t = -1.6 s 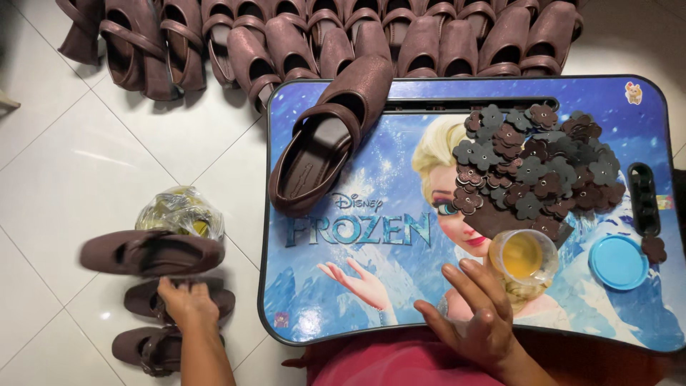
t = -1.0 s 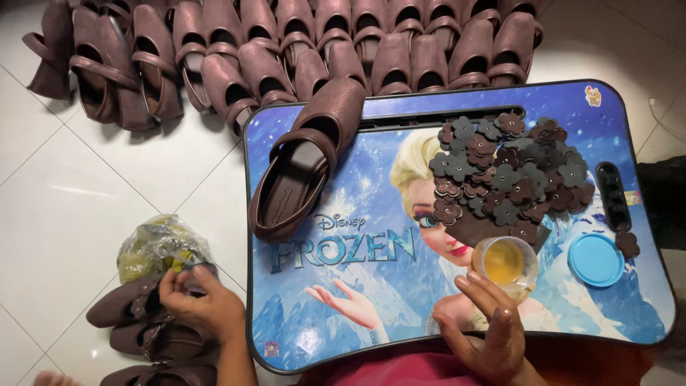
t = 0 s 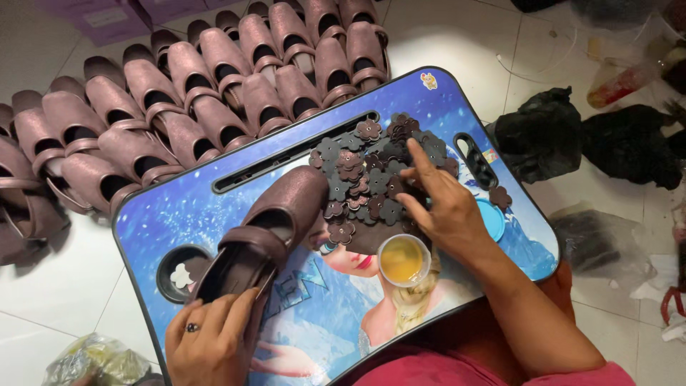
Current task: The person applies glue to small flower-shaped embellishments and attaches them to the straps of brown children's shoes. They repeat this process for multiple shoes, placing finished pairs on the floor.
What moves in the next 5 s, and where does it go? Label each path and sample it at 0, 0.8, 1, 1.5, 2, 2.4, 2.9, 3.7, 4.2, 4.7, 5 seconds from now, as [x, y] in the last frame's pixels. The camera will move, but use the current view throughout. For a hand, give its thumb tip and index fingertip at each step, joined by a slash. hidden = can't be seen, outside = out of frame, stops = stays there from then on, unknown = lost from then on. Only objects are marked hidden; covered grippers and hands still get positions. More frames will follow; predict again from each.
brown Mary Jane shoe: [260, 244] [276, 260] [267, 269] stops
brown flower embellishment: hidden [430, 224] [382, 300] [363, 294] [355, 289] [362, 292] [374, 309] [369, 317] [367, 317] [367, 342] [348, 351]
left hand: [257, 296]/[244, 281] [292, 301]/[256, 275] [379, 339]/[340, 293] [363, 306]/[365, 278] [350, 301]/[346, 274] [353, 298]/[348, 269] [359, 314]/[348, 269] [355, 320]/[332, 270] [352, 319]/[329, 271] [354, 330]/[343, 278] [342, 334]/[339, 288]
right hand: [400, 200]/[414, 139] [452, 225]/[468, 168] [403, 304]/[420, 221] [389, 298]/[399, 256] [403, 305]/[418, 271] [401, 322]/[419, 290] [396, 322]/[380, 304] [394, 321]/[377, 306] [392, 321]/[376, 302] [381, 330]/[376, 298] [364, 346]/[357, 321]

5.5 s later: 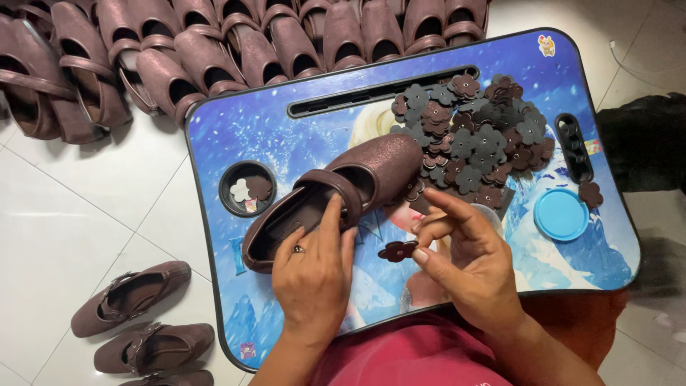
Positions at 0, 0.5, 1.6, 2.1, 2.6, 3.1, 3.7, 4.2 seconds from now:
brown Mary Jane shoe: [330, 200] [356, 241] [358, 231] [356, 229] [357, 238] [360, 237] [283, 231] [295, 207]
brown flower embellishment: [398, 251] [358, 277] [346, 260] [345, 254] [351, 261] [319, 236] [283, 209] [301, 173]
left hand: [351, 228]/[335, 196] [331, 260]/[333, 266] [348, 261]/[341, 272] [344, 253]/[328, 268] [338, 250]/[338, 262] [354, 256]/[343, 260] [291, 256]/[285, 220] [407, 244]/[388, 203]
right hand: [416, 257]/[430, 194] [378, 280]/[373, 206] [361, 259]/[365, 185] [375, 253]/[377, 188] [400, 271]/[410, 206] [427, 291]/[457, 234] [523, 209]/[563, 156] [514, 204]/[563, 150]

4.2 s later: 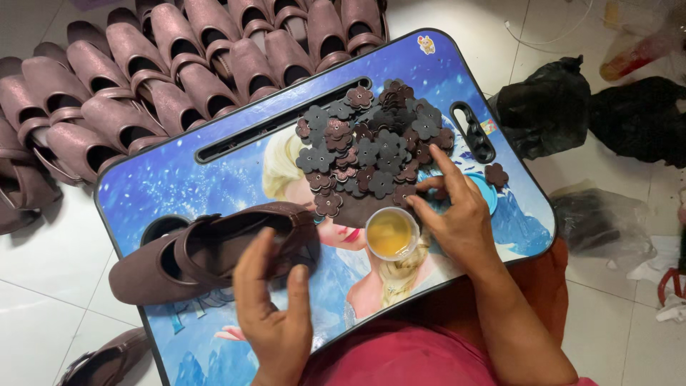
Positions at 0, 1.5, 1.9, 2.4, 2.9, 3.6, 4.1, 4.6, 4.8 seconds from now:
brown flower embellishment: [405, 195] [341, 271] [347, 269] [359, 284] [358, 289] [352, 287] [349, 292] [332, 299] [316, 312]
left hand: [301, 269]/[270, 236] [336, 279]/[333, 255] [335, 275]/[334, 248] [340, 289]/[341, 251] [340, 290]/[336, 253] [329, 287]/[327, 253] [326, 292]/[327, 258] [307, 295]/[308, 262] [301, 303]/[305, 268]
right hand: [411, 202]/[433, 145] [377, 277]/[389, 239] [378, 287]/[397, 257] [378, 300]/[361, 285] [371, 300]/[352, 285] [367, 310]/[345, 294] [358, 319]/[337, 303] [350, 312]/[336, 303] [322, 312]/[314, 302]

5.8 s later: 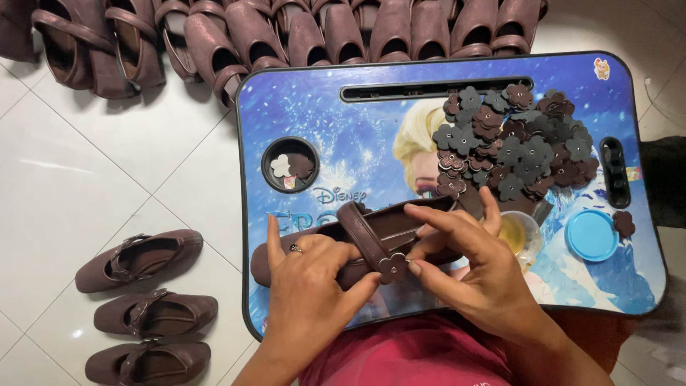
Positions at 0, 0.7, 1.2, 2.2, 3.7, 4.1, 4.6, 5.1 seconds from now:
brown Mary Jane shoe: [359, 244] [354, 247] [354, 246] [362, 262] [367, 278] [371, 272] [352, 211] [356, 199]
brown flower embellishment: hidden hidden hidden [365, 222] [368, 243] [371, 239] [360, 201] [349, 162]
brown flower embellishment: [392, 268] [380, 262] [378, 260] [377, 290] hidden hidden hidden [368, 230]
brown flower embellishment: hidden hidden hidden hidden hidden hidden [640, 172] [618, 206]
left hand: [374, 278]/[356, 261] [384, 274]/[357, 266] [386, 273]/[356, 265] [379, 300]/[358, 292] [381, 311]/[381, 300] [383, 317]/[376, 291] [377, 252]/[387, 245] [420, 262]/[399, 240]
right hand: [415, 269]/[410, 211] [398, 262]/[387, 208] [398, 260]/[388, 211] [399, 296]/[387, 249] [400, 317]/[394, 268] [421, 312]/[425, 276] [609, 185]/outside [613, 224]/outside

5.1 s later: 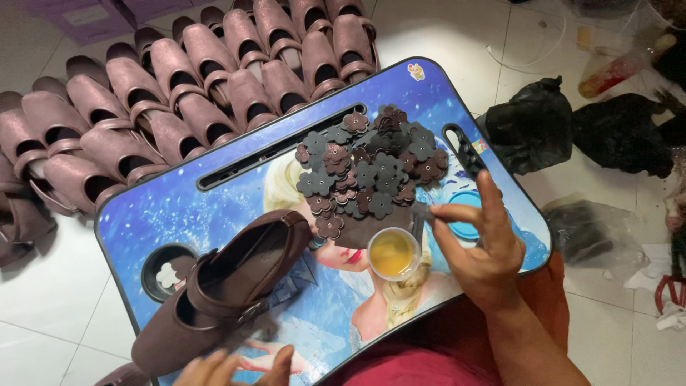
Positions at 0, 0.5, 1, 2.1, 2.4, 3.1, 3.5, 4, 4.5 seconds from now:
brown flower embellishment: [422, 211] [351, 290] [345, 289] [359, 308] [358, 313] [356, 314] [354, 314] [339, 339] [235, 330]
left hand: [296, 328]/[255, 323] [345, 296]/[347, 286] [338, 295]/[338, 281] [345, 316]/[339, 282] [343, 318]/[336, 281] [342, 317]/[335, 283] [337, 317]/[331, 283] [326, 329]/[332, 296] [171, 362]/[159, 330]
right hand: [436, 223]/[486, 173] [399, 289]/[403, 256] [375, 298]/[389, 255] [377, 319]/[360, 305] [383, 317]/[365, 306] [370, 325]/[356, 310] [372, 334]/[353, 319] [354, 332]/[345, 319] [257, 325]/[235, 259]

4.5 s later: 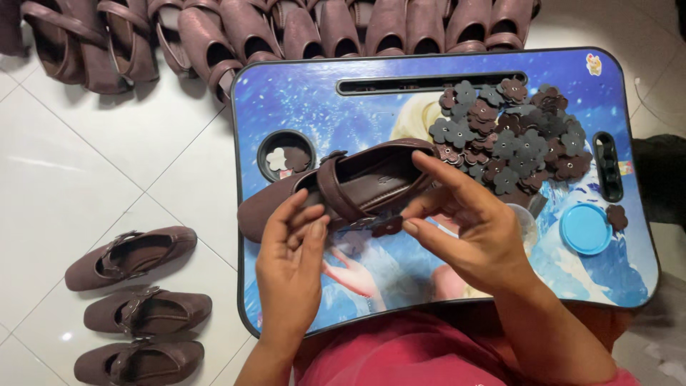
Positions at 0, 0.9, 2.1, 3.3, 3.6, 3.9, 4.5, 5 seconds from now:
brown Mary Jane shoe: [338, 191] [331, 192] [338, 191] [367, 187] stops
brown flower embellishment: [333, 157] [331, 155] [334, 158] [354, 152] stops
brown flower embellishment: [388, 225] [332, 207] [343, 209] [350, 207] stops
brown flower embellishment: hidden hidden hidden [568, 171] [583, 197] [496, 211] [463, 234] [462, 235]
left hand: [315, 228]/[303, 196] [333, 212]/[309, 166] [340, 218]/[317, 170] [413, 231]/[391, 192] [534, 238]/[550, 209] [488, 219]/[497, 206] [458, 239]/[459, 223] [457, 242]/[454, 216]
right hand: [411, 230]/[420, 159] [344, 204]/[330, 132] [455, 198]/[509, 116] [568, 183]/[619, 130] [584, 209]/[666, 177] [532, 244]/[557, 208] [530, 271]/[549, 236] [533, 304]/[548, 276]

